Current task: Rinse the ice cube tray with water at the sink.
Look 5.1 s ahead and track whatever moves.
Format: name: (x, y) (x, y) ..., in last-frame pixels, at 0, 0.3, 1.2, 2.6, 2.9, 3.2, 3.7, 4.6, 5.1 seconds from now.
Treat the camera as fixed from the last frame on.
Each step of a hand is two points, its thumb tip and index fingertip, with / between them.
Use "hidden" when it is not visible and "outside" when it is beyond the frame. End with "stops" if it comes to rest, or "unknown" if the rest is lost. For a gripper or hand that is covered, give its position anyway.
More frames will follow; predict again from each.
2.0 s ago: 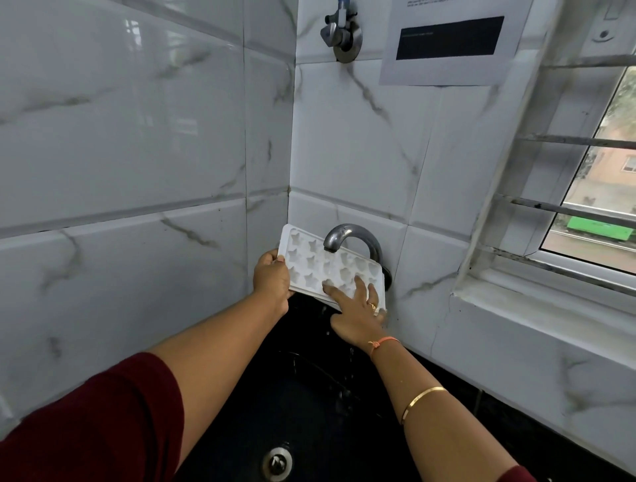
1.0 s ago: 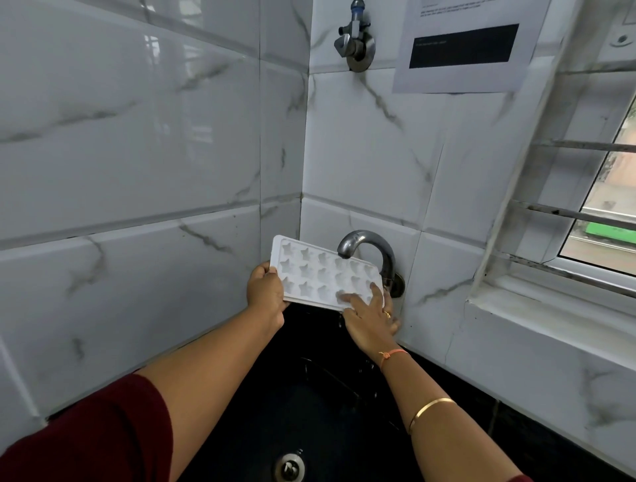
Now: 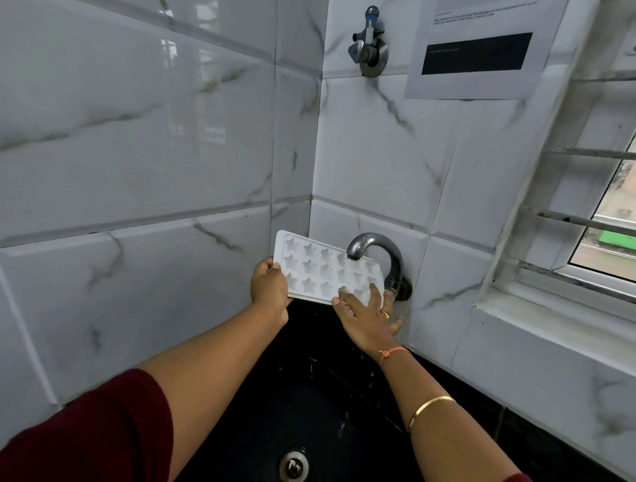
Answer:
white ice cube tray: (328, 271) (319, 272) (314, 272) (303, 275) (305, 278) (323, 279) (339, 299) (355, 319) (337, 302)
left hand: (275, 265)/(284, 259) (263, 268)/(271, 261) (258, 268)/(266, 260) (243, 269)/(253, 259) (242, 268)/(252, 259) (268, 264)/(276, 257) (321, 253)/(325, 256) (346, 273)/(351, 277) (309, 262)/(313, 270)
right hand: (336, 299)/(335, 294) (347, 295)/(351, 293) (340, 293)/(340, 293) (342, 294)/(345, 296) (358, 294)/(358, 306) (362, 298)/(380, 296) (348, 292)/(356, 280) (355, 286)/(362, 283) (350, 320)/(355, 319)

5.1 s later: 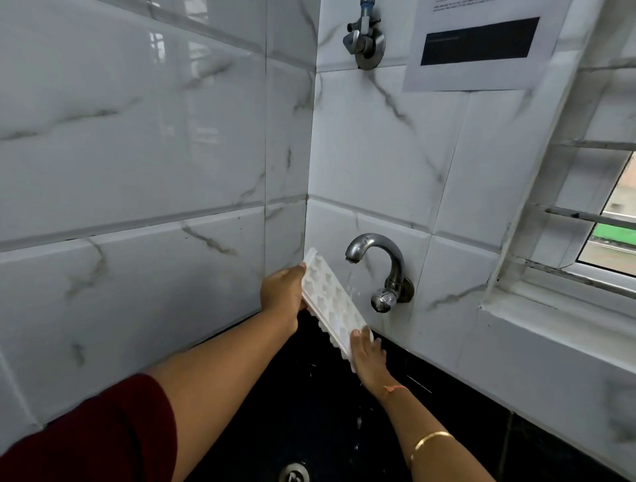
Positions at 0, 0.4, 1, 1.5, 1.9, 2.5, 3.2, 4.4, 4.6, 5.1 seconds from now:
white ice cube tray: (336, 307) (340, 333) (341, 332) (326, 346) (318, 365) (309, 372) (327, 404) (338, 344) (330, 401) (343, 314)
left hand: (306, 266)/(310, 274) (319, 271)/(324, 282) (326, 277)/(331, 281) (310, 298)/(315, 302) (299, 315)/(306, 318) (268, 327)/(280, 325) (271, 386)/(300, 348) (253, 362)/(274, 339) (253, 392)/(268, 366) (246, 360)/(268, 342)
right hand: (350, 326)/(356, 323) (369, 312)/(372, 280) (375, 318)/(383, 286) (358, 360)/(382, 319) (332, 414)/(360, 353) (348, 400)/(351, 379) (383, 402)/(379, 379) (399, 353)/(388, 331) (380, 401)/(374, 387) (415, 363)/(406, 321)

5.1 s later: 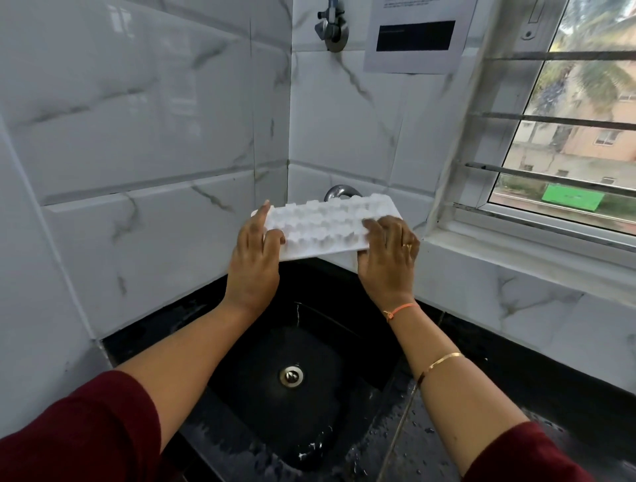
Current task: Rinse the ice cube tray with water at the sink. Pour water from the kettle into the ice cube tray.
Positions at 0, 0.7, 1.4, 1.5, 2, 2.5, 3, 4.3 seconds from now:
white ice cube tray: (326, 228) (335, 295) (383, 367) (394, 384) (482, 471) outside outside outside
left hand: (267, 258)/(280, 246) (287, 301)/(300, 286) (339, 341)/(329, 326) (348, 351)/(338, 338) (415, 424)/(426, 421) (457, 471)/(461, 450) (464, 479)/(455, 439) outside/(460, 475)
right hand: (370, 254)/(365, 231) (364, 291)/(385, 270) (424, 358)/(463, 342) (437, 373)/(476, 359) (541, 480)/outside outside outside outside

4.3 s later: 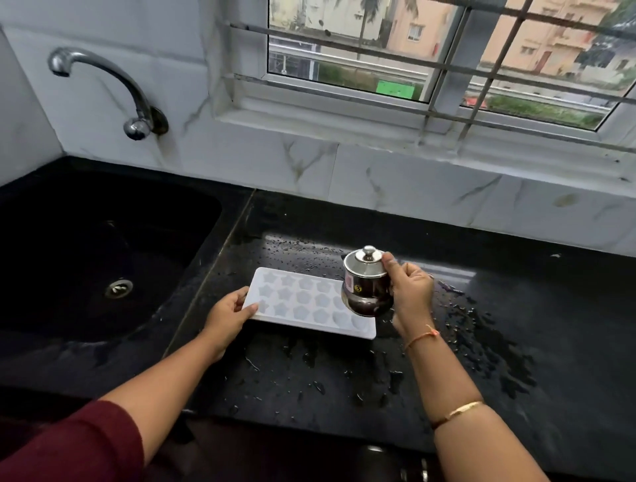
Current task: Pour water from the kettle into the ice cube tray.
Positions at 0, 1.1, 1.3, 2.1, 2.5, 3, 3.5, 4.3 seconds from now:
small steel kettle: (367, 283) (309, 271) (310, 270) (310, 267) (310, 267) (308, 267) (308, 266) (329, 271)
right hand: (385, 253)/(398, 279) (304, 243)/(318, 247) (302, 243)/(314, 249) (299, 239)/(309, 245) (299, 237)/(309, 242) (298, 237)/(308, 242) (303, 238)/(314, 244) (320, 242)/(330, 248)

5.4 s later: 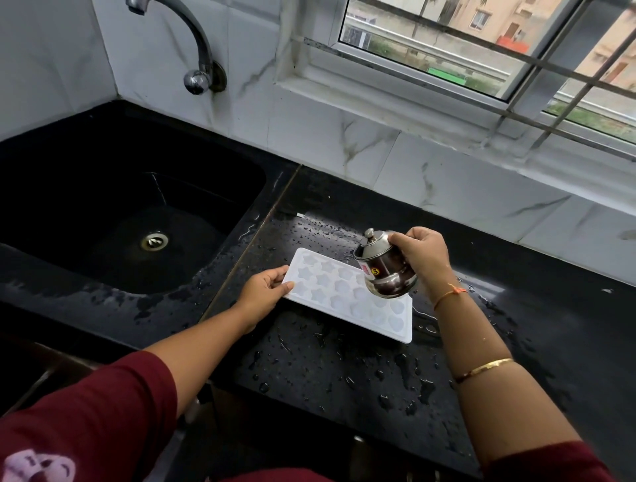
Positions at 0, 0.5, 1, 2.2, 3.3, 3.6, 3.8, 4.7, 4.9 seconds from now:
small steel kettle: (385, 265) (394, 271) (395, 271) (409, 281) (419, 284) (428, 289) (427, 290) (430, 290) (434, 291)
right hand: (389, 235)/(401, 245) (396, 242)/(409, 252) (395, 241)/(409, 251) (411, 251)/(427, 262) (426, 255)/(442, 267) (431, 259)/(447, 270) (430, 258)/(444, 271) (433, 260)/(448, 272) (440, 262)/(453, 274)

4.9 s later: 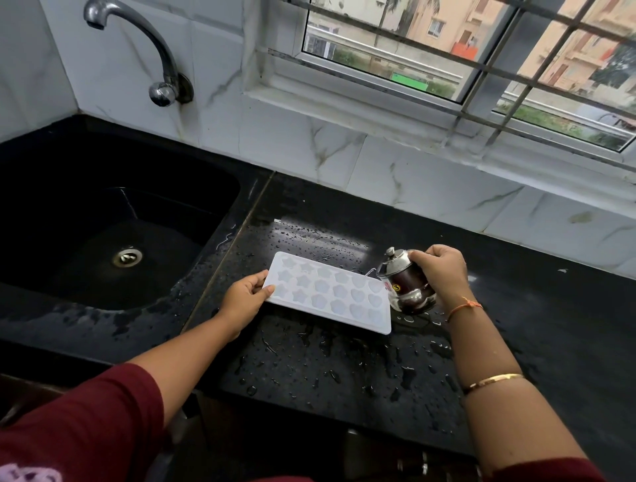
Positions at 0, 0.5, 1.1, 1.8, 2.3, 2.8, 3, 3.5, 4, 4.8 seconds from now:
small steel kettle: (407, 281) (414, 288) (416, 289) (417, 301) (420, 307) (413, 301) (404, 299) (402, 295) (394, 294) (382, 290)
right hand: (410, 254)/(423, 264) (416, 261)/(428, 270) (419, 262)/(431, 271) (415, 274)/(429, 280) (420, 277)/(434, 285) (411, 271)/(427, 279) (402, 269)/(418, 277) (400, 267)/(414, 274) (391, 265)/(407, 273) (377, 261)/(391, 266)

